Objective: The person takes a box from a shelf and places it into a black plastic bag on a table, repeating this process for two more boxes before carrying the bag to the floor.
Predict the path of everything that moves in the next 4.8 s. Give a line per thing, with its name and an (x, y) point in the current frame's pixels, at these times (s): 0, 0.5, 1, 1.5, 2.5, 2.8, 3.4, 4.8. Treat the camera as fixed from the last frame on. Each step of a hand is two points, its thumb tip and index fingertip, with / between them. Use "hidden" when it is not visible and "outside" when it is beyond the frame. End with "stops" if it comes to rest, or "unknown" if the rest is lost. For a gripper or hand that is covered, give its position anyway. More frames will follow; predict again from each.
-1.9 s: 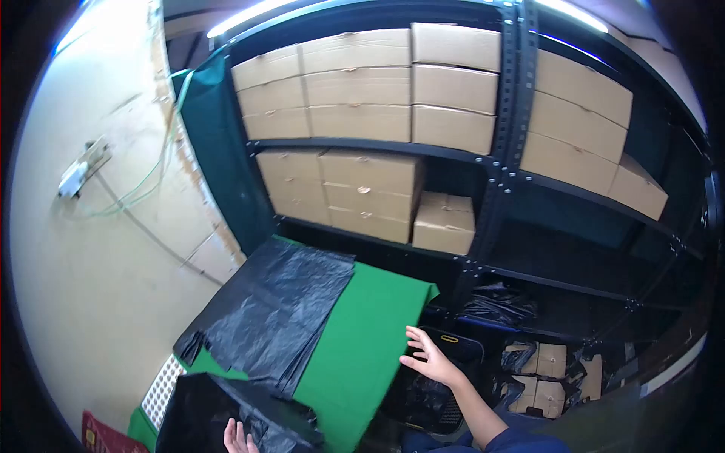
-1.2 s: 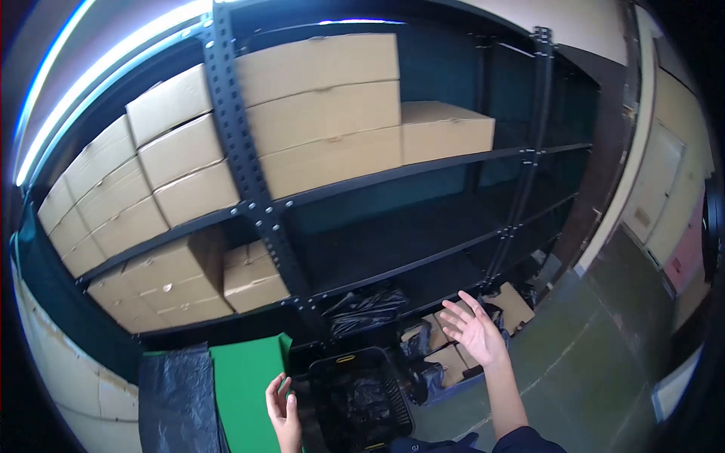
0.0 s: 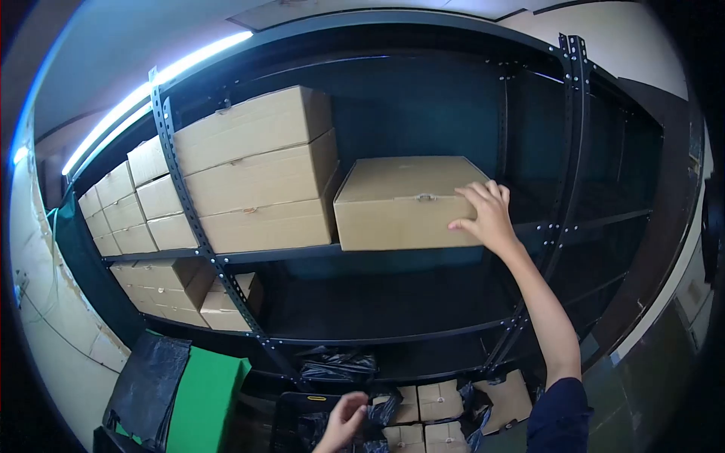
brown cardboard box with round sticker: (413, 204) (458, 219) (466, 245) (407, 354) hidden hidden hidden hidden
left hand: (366, 408)/(363, 397) (364, 244)/(378, 247) (369, 301)/(391, 294) (334, 415)/(331, 372) unknown
right hand: (453, 227)/(462, 192) (500, 265)/(506, 235) (488, 290)/(498, 264) (450, 408)/(464, 374) unknown

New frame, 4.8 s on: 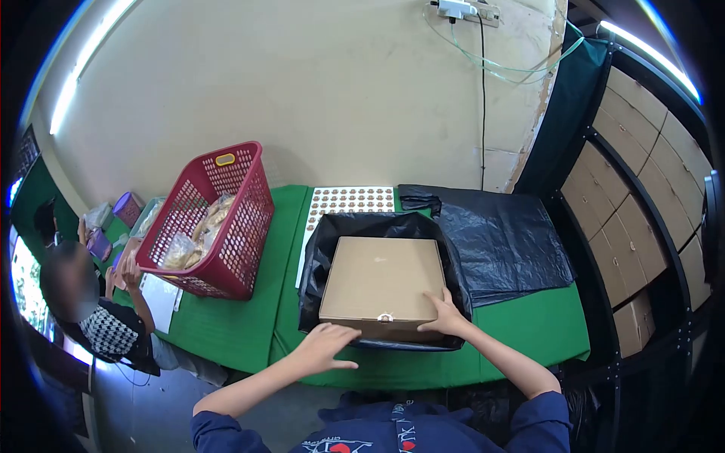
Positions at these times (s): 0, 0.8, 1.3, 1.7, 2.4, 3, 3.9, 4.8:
brown cardboard box with round sticker: (383, 285) (382, 302) (374, 322) (374, 322) (374, 322) (374, 322) (374, 315) (461, 317)
black plastic bag: (383, 283) (380, 301) (380, 301) (380, 314) (377, 332) (377, 319) (451, 292) (451, 292)
left hand: (357, 365)/(359, 332) (356, 378)/(354, 370) (287, 311)/(280, 317) (273, 360)/(265, 361) (259, 293)/(257, 291) (260, 307)/(256, 304) (374, 309)/(367, 288) (361, 338)/(356, 311)
right hand: (420, 331)/(428, 290) (407, 349)/(399, 319) (478, 294)/(483, 299) (499, 333)/(505, 337) (487, 268)/(489, 268) (487, 284)/(493, 271) (382, 305)/(387, 285) (390, 350)/(395, 338)

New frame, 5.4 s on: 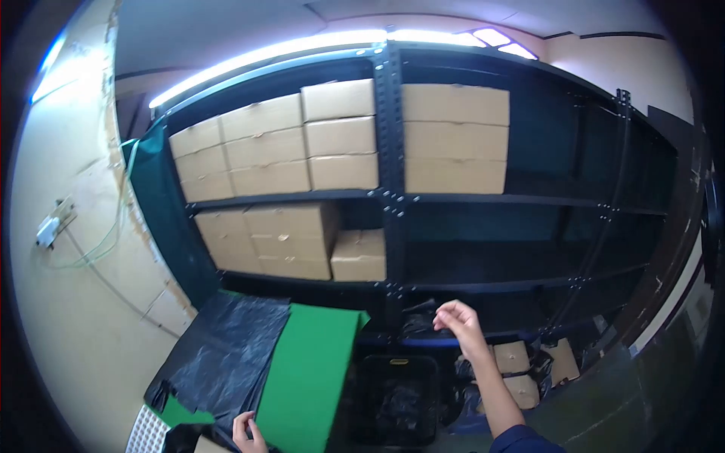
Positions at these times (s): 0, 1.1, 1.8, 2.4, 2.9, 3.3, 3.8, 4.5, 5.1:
brown cardboard box with round sticker: (455, 104) (466, 101) (514, 163) (392, 247) (223, 358) (195, 447) outside outside outside
left hand: (254, 422)/(248, 412) (398, 311)/(403, 302) (430, 211)/(440, 205) (332, 325)/(339, 313) outside/(212, 438) outside unknown
right hand: (442, 312)/(439, 313) (502, 103)/(513, 86) (584, 201)/(606, 166) (483, 251)/(495, 198) (294, 391)/(311, 294) outside/(204, 404) outside outside outside

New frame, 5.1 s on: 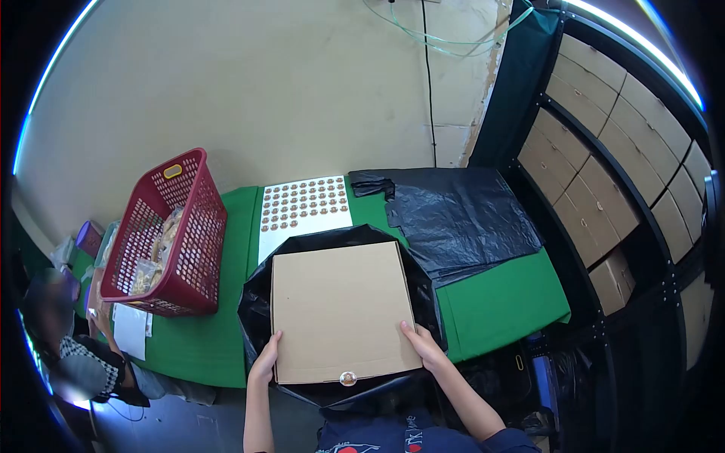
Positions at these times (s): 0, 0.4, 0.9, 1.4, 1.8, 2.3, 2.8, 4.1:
brown cardboard box with round sticker: (343, 313) (337, 313) (343, 313) (343, 314) (348, 378) stops
left hand: (278, 330)/(287, 335) (274, 328)/(284, 334) (280, 329)/(292, 333) (294, 337)/(273, 318) (306, 343)/(287, 321) (350, 346)/(341, 329) (590, 334)/(601, 322) (670, 340)/(675, 324)
right hand: (403, 323)/(398, 325) (398, 325)/(399, 324) (405, 322)/(405, 317) (389, 331)/(406, 305) (382, 342)/(397, 316) (486, 341)/(465, 323) (653, 395)/(654, 386) unknown

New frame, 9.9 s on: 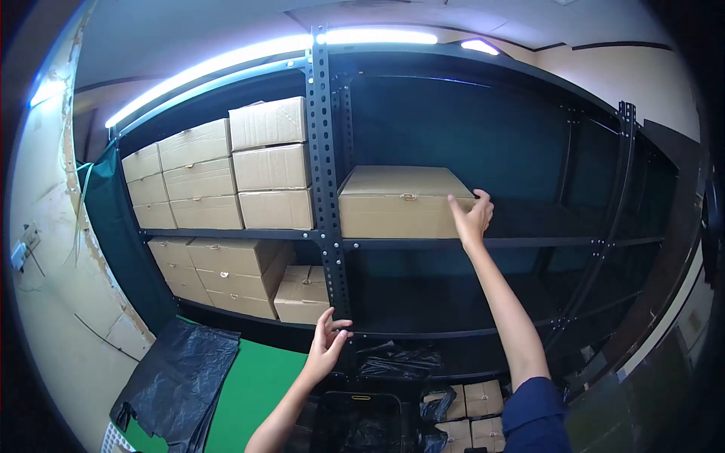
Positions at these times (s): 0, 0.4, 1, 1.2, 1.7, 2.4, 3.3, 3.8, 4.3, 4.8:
brown cardboard box with round sticker: (406, 204) (413, 208) (434, 229) (428, 247) (346, 305) hidden hidden hidden hidden hidden
left hand: (344, 333)/(333, 309) (347, 339)/(340, 318) (375, 243)/(358, 228) (357, 271)/(338, 250) (238, 394)/(192, 348) unknown
right hand: (453, 198)/(475, 194) (468, 199)/(474, 199) (512, 242)/(502, 235) (523, 258)/(507, 247) (533, 359)/(511, 307) unknown

